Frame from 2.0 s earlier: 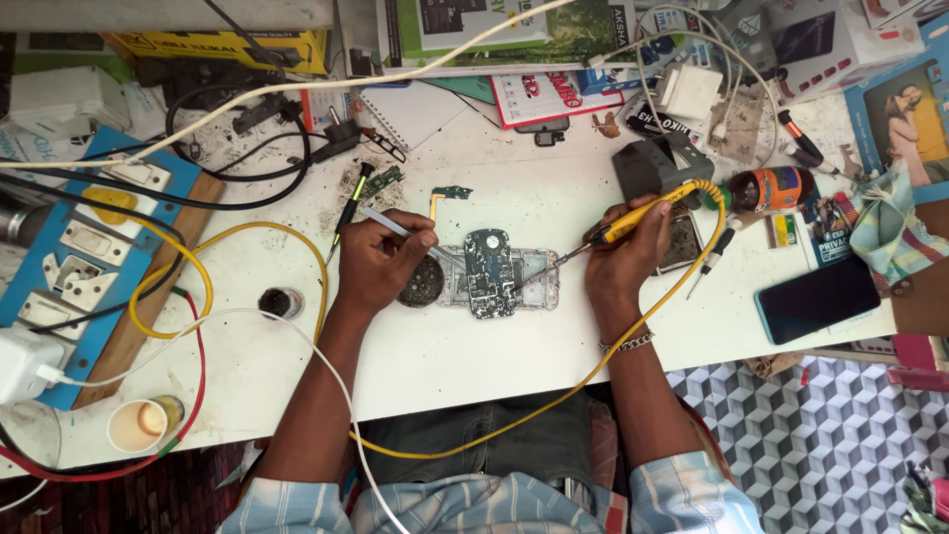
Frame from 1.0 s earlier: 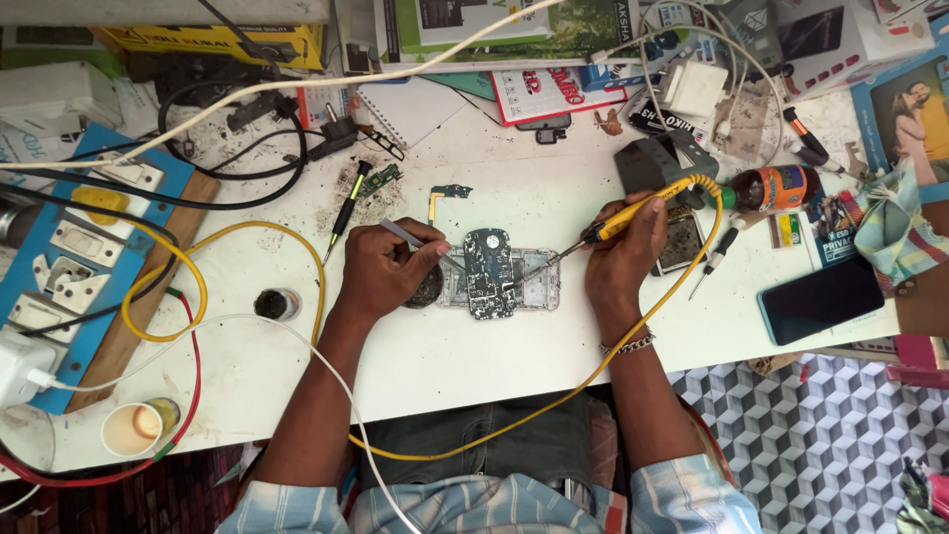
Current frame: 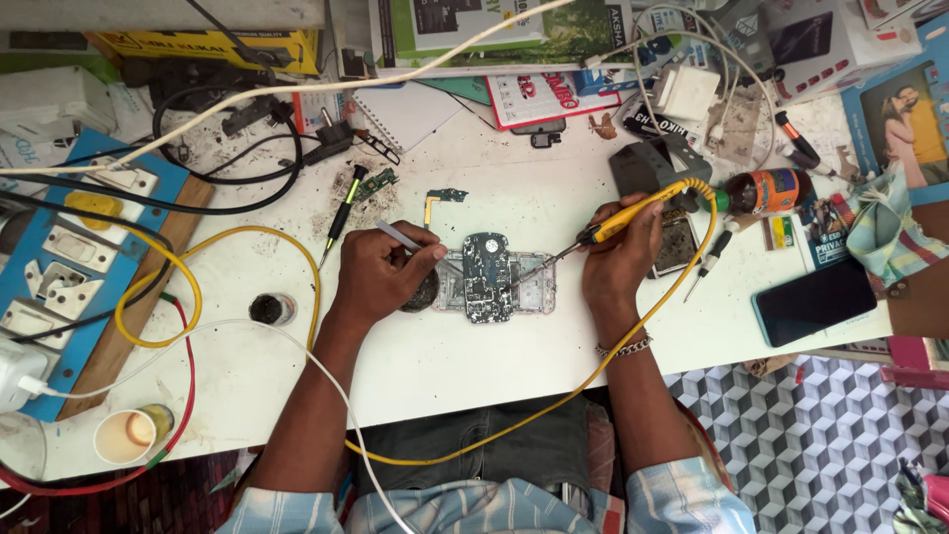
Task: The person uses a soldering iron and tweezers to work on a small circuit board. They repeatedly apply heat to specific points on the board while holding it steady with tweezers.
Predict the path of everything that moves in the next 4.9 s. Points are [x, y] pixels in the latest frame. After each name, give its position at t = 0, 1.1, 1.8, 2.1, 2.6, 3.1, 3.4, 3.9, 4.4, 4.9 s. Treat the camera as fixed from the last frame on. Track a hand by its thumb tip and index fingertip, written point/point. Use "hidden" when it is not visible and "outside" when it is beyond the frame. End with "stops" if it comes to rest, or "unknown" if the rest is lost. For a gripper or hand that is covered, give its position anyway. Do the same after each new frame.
yellow soldering iron: [614, 224] [614, 226] [613, 226] [615, 218] [602, 214] stops
metal tweezers: [420, 249] [409, 233] [408, 225] [410, 229] [410, 230] [416, 245] stops
left hand: [444, 250]/[432, 246] [410, 229]/[408, 214] [419, 223]/[401, 190] [422, 226]/[406, 192] [421, 227]/[405, 194] [423, 239]/[422, 231] stops
right hand: [665, 206]/[627, 202] [667, 206]/[631, 201] [670, 207]/[631, 201] [665, 209]/[637, 199] [644, 204]/[621, 197] stops

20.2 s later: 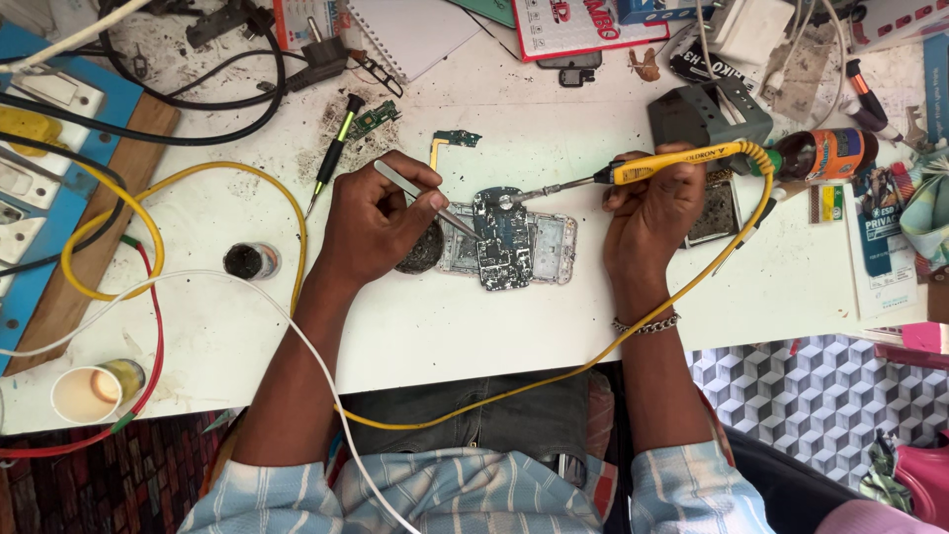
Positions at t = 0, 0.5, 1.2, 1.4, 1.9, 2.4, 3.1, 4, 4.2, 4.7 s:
right hand: [693, 164]/[662, 152] [682, 163]/[654, 152] [682, 163]/[656, 150] [683, 164]/[656, 150] [682, 164]/[657, 148] [680, 166]/[656, 149] [685, 160]/[659, 145] [677, 165]/[653, 150] [675, 167]/[651, 150] [669, 171]/[649, 149]

